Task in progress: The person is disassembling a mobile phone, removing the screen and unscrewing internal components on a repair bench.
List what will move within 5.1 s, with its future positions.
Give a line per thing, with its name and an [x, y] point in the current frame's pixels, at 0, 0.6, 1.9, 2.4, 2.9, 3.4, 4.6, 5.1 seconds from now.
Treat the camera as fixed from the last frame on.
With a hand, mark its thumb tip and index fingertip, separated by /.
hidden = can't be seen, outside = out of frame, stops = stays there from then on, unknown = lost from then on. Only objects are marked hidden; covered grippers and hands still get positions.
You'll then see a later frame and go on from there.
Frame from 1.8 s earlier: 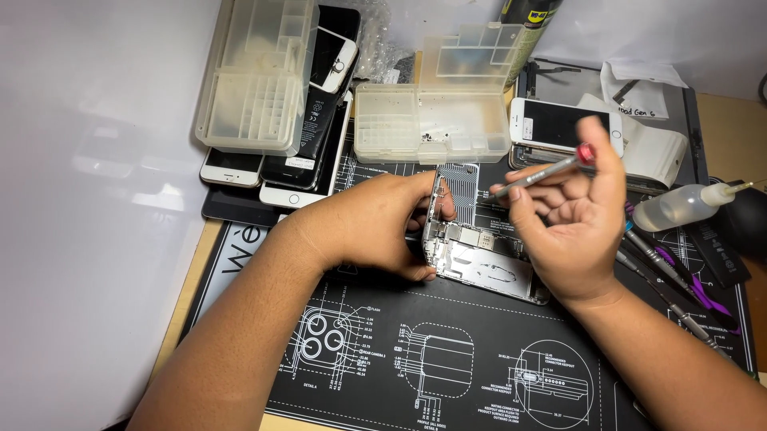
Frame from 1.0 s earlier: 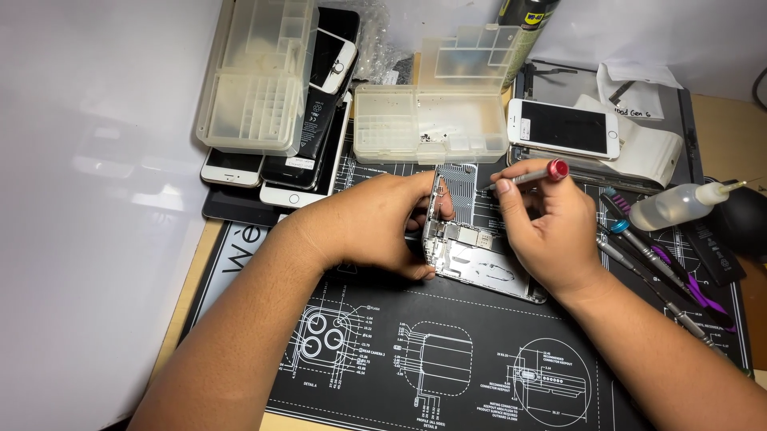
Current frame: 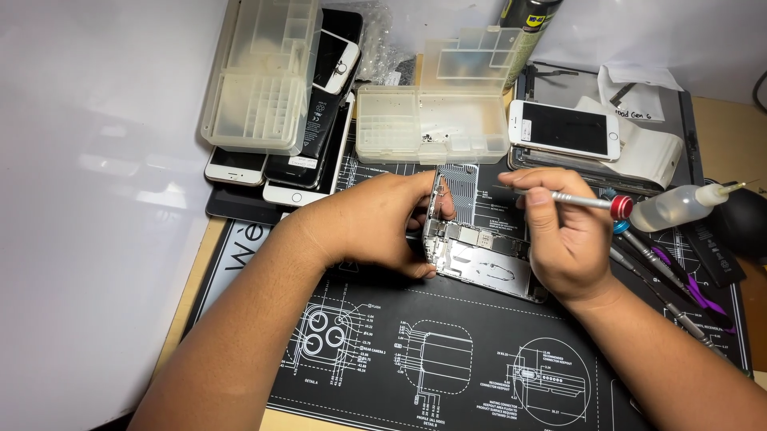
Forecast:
silver screwdriver with red cap: [573, 200] [627, 203] [481, 262] [550, 217] [558, 193] [507, 196] [492, 198] [498, 194]
phone screen assembly: [431, 215] [432, 214] [432, 212] [436, 215] [447, 219] stops
right hand: [533, 182]/[512, 184] [607, 187]/[590, 175] [459, 236]/[467, 232] [524, 220]/[512, 206] [529, 196]/[530, 178] [488, 223]/[540, 161] [485, 224]/[513, 167] [481, 217]/[515, 167]

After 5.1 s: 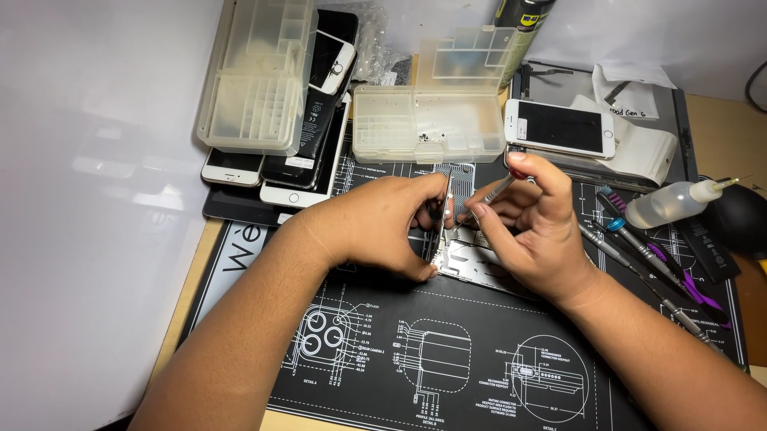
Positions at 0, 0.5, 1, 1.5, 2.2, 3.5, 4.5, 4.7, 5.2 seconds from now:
silver screwdriver with red cap: [495, 193] [492, 194] [495, 193] [495, 186] [489, 196] [501, 193] [489, 288] [486, 258] [477, 251]
right hand: [479, 216]/[512, 166] [479, 217]/[505, 168] [473, 224]/[510, 167] [481, 210]/[515, 147] [479, 216]/[509, 155] [487, 216]/[535, 149] [480, 285]/[482, 257] [458, 245]/[466, 229] [455, 245]/[464, 229]

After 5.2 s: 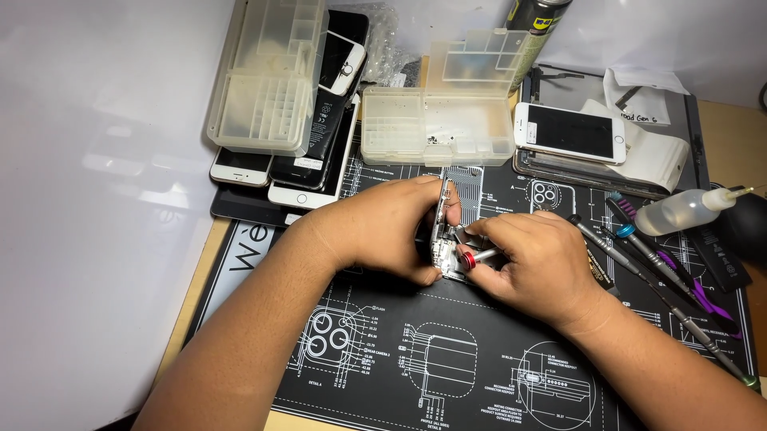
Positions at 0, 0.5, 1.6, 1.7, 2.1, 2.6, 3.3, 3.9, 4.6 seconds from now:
silver screwdriver with red cap: [485, 255] [495, 255] [550, 213] [541, 215] [523, 220] [587, 194] [584, 184] [505, 253] [546, 206]
small metal connector cover plate: hidden hidden hidden hidden hidden hidden [461, 234] [463, 230] [514, 190]
right hand: [463, 249]/[473, 233] [477, 236]/[483, 239] [536, 196]/[534, 194] [533, 209]/[535, 210] [522, 225]/[525, 217] [571, 201]/[567, 206] [573, 187]/[560, 183] [483, 259]/[474, 231] [517, 194]/[521, 186]

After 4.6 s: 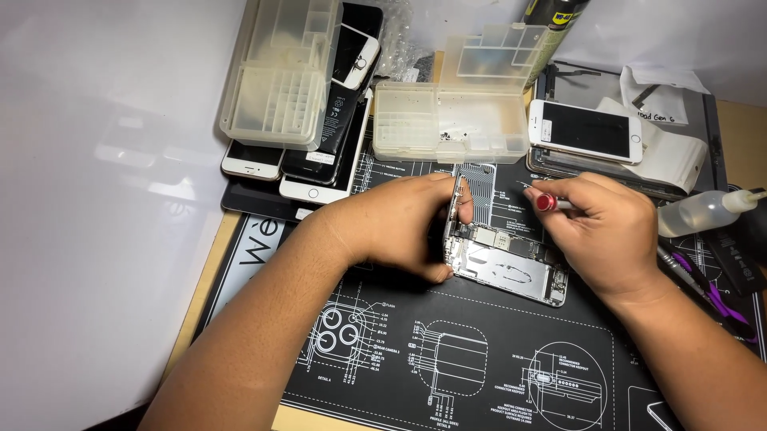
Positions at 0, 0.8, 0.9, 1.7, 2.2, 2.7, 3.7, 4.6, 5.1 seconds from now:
silver screwdriver with red cap: [560, 205] [557, 211] [550, 217] [531, 210] [532, 204] [535, 201] [514, 230] [505, 220] [511, 223]
small metal connector cover plate: [527, 188] [506, 188] stops
right hand: [531, 192]/[535, 184] [540, 198]/[531, 200] [529, 212]/[518, 207] [505, 220]/[480, 229] [506, 217]/[482, 228] [505, 210]/[477, 225] [490, 239]/[477, 238] [479, 232]/[482, 230] [482, 240]/[481, 237]

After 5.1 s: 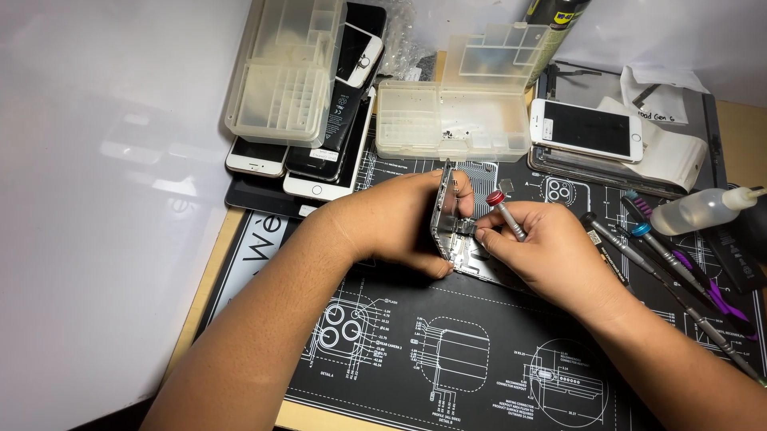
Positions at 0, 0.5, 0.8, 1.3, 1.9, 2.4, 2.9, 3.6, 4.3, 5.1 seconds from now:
silver screwdriver with red cap: [511, 221] [500, 222] [495, 222] [500, 219] [516, 211] [576, 178] [636, 212] [613, 238] [540, 237] [539, 237]
phone screen assembly: [445, 212] [445, 212] [447, 212] [442, 212] [435, 197] [439, 166] [466, 196] [447, 266] [432, 271] [432, 271]
left hand: [449, 280]/[463, 213] [448, 280]/[462, 215] [447, 277]/[462, 211] [446, 281]/[462, 214] [450, 260]/[465, 200] [463, 183]/[479, 165] [486, 181]/[492, 158] [493, 250]/[490, 243] [477, 260]/[472, 254] [475, 261]/[469, 256]
right hand: [482, 238]/[481, 235] [479, 238]/[480, 233] [479, 236]/[480, 232] [477, 235]/[479, 231] [487, 221]/[484, 215] [551, 177]/[537, 184] [669, 202]/[624, 196] [566, 232]/[693, 261] [515, 248]/[585, 204] [516, 247]/[581, 206]

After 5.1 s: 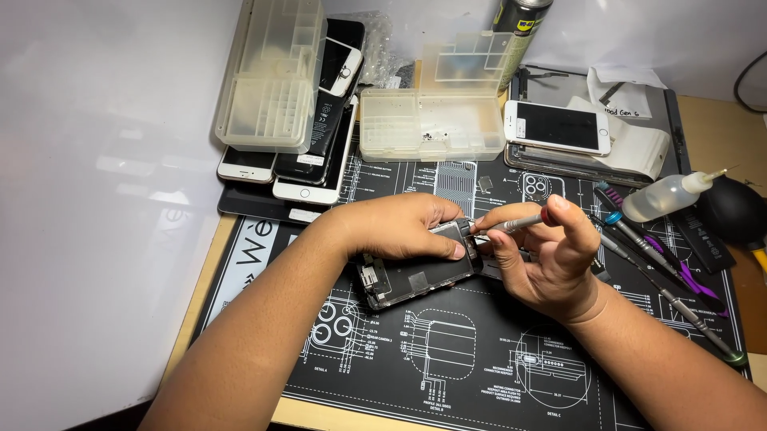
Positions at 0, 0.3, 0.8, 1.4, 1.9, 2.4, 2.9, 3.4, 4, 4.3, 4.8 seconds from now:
silver screwdriver with red cap: [514, 225] [511, 226] [502, 236] [501, 230] [504, 223] [511, 219] [509, 220] [514, 206] [530, 200] [551, 169] [527, 180]
right hand: [496, 237]/[549, 194] [493, 238]/[547, 195] [479, 244]/[527, 215] [481, 244]/[528, 213] [496, 236]/[538, 196] [495, 230]/[535, 192] [492, 233]/[532, 190] [502, 223]/[544, 170] [510, 218]/[576, 156] [529, 185]/[549, 147] [510, 190]/[515, 170]

